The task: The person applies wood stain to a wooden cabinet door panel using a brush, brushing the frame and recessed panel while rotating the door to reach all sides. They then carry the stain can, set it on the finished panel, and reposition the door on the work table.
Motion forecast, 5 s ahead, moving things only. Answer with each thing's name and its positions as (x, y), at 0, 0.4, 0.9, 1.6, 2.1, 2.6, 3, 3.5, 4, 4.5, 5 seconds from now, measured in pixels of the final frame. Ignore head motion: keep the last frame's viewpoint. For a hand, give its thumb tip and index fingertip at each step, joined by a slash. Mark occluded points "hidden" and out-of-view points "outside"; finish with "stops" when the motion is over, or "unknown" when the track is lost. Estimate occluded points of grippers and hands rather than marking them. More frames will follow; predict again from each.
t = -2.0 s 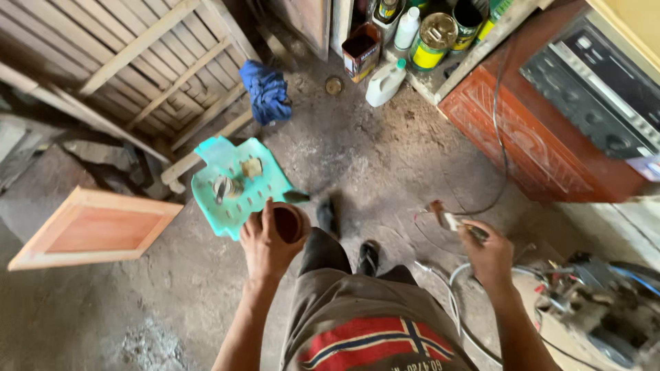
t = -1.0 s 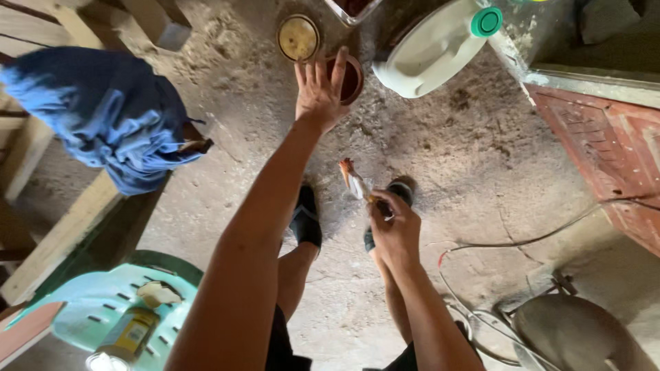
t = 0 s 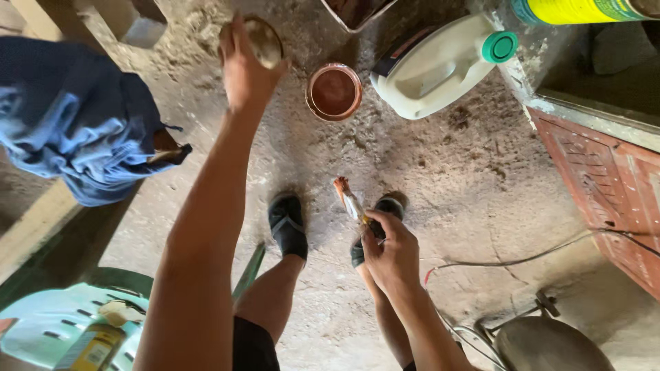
small can of reddish-brown wood stain: (334, 92) (334, 92) (334, 92) (334, 92) (334, 92) (334, 92) (334, 92) (334, 92) (334, 92) (350, 79) (317, 63)
round gold can lid: (258, 43) (286, 145) (293, 143) (294, 139) (290, 144) (287, 144) (290, 142) (303, 152) (341, 85) (339, 84) (311, 66)
paintbrush with yellow handle: (355, 207) (380, 196) (362, 90) (369, 125) (368, 112) (354, 86) (362, 131) (369, 121) (383, 193) (390, 179) (389, 169)
left hand: (312, 29)/outside (315, 135)/(260, 69) (306, 131)/(291, 46) (304, 138)/(293, 54) (301, 138)/(293, 52) (299, 130)/(292, 46) (302, 132)/(295, 51) (313, 160)/(299, 72) (366, 102)/(343, 20) (349, 108)/(362, 17) unknown
right hand: (358, 219)/(363, 199) (377, 180)/(388, 171) (310, 101)/(306, 68) (342, 145)/(334, 128) (321, 114)/(322, 105) (291, 47)/(303, 46) (317, 131)/(317, 122) (341, 107)/(344, 110) (398, 181)/(398, 174) (410, 166)/(410, 160) (398, 151)/(399, 143)

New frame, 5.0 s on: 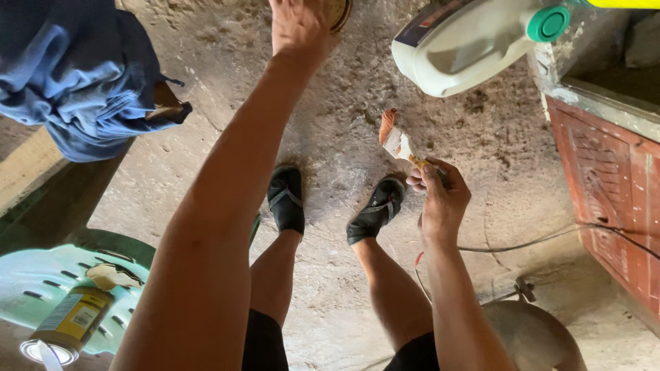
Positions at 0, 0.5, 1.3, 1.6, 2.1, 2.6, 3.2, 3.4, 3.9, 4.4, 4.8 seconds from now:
small can of reddish-brown wood stain: (338, 24) (303, 1) (303, 1) (303, 1) (303, 1) hidden hidden hidden hidden hidden hidden
round gold can lid: (332, 25) outside outside outside hidden hidden hidden hidden hidden hidden hidden
paintbrush with yellow handle: (402, 147) (350, 20) outside outside outside hidden hidden hidden hidden hidden hidden
small tin with yellow label: (68, 326) (68, 326) (68, 326) (68, 326) (77, 329) outside outside outside outside outside outside
small metal putty blade: (49, 358) (49, 358) (49, 358) (49, 358) outside outside outside outside outside outside outside
right hand: (424, 129)/(423, 121) outside (229, 360)/(214, 328) (230, 351)/(222, 339) outside outside outside outside outside outside outside

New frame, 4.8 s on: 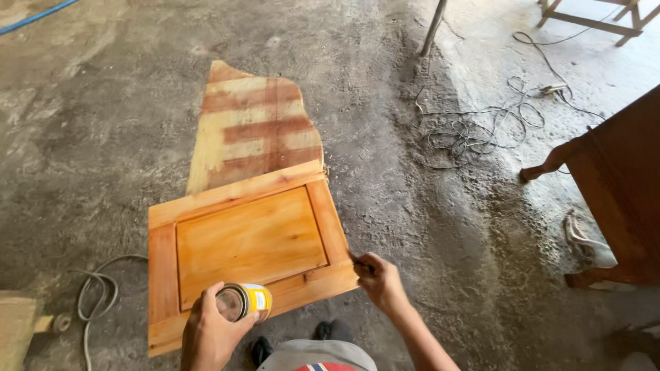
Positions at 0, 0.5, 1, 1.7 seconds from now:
small tin with yellow label: (243, 302) (255, 262) stops
small metal putty blade: (357, 261) (367, 274) (367, 246) (347, 248)
left hand: (256, 313)/(219, 283) (267, 274)/(239, 245) (261, 277)/(243, 256) (267, 277)/(247, 241)
right hand: (356, 269)/(355, 265) (368, 279)/(368, 274) (368, 256)/(368, 253) (347, 257)/(347, 259)

